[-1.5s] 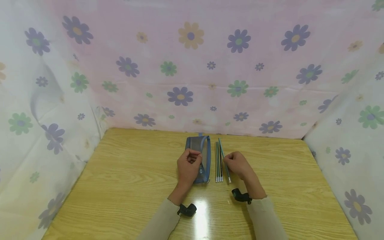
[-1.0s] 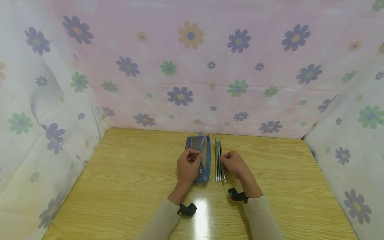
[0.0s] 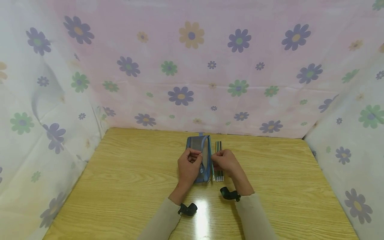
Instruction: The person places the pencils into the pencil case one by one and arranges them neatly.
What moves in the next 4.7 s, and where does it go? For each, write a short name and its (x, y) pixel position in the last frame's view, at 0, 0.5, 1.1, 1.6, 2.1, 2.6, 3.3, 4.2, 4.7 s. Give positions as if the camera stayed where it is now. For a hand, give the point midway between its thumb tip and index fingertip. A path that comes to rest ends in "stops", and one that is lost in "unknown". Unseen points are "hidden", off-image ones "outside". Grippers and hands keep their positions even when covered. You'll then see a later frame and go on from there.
right hand: (208, 159) (205, 156) (203, 155) (203, 156) (205, 154) (209, 154) (217, 154) (222, 157) (220, 159)

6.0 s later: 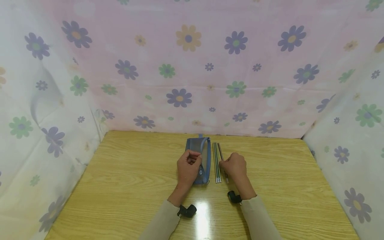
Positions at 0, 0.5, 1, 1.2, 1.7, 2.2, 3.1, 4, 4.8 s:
black striped pencil: (223, 163) (224, 163) (225, 162) (226, 162) (224, 161) (221, 160) (215, 160) (209, 160) (206, 160)
right hand: (221, 166) (222, 166) (222, 167) (222, 165) (220, 162) (218, 161) (212, 162) (205, 160) (202, 158)

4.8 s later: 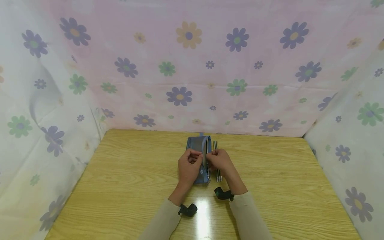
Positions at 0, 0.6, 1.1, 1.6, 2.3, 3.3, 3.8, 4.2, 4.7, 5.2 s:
right hand: (203, 157) (203, 157) (206, 156) (211, 158) (217, 158) (217, 164) stops

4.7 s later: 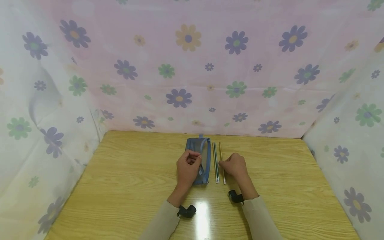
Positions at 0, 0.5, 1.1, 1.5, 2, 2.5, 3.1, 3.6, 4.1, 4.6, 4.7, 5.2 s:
yellow striped pencil: (222, 163) (220, 162) (219, 162) (217, 161) (214, 161) (210, 160) (208, 160) (206, 161) (205, 161) hidden hidden hidden
right hand: (219, 167) (218, 167) (216, 165) (214, 164) (211, 164) (208, 164) (204, 161) (203, 161) (203, 161) (204, 159) (204, 159) (207, 158)

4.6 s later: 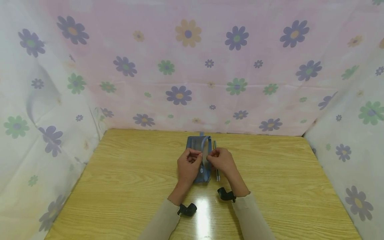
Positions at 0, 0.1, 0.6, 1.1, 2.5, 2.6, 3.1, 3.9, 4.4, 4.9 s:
right hand: (204, 157) (204, 157) (208, 156) (212, 157) (215, 160) (215, 160) (215, 163) (217, 165) (215, 164) (214, 162)

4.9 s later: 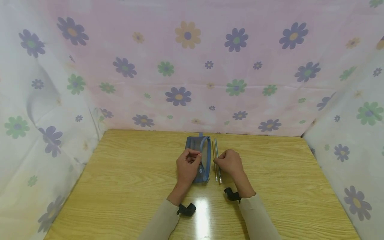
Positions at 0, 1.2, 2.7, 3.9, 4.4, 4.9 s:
teal striped pencil: (218, 161) (209, 160) (204, 160) hidden hidden hidden
right hand: (213, 162) (206, 161) (201, 158) (210, 158) (212, 161) (212, 164)

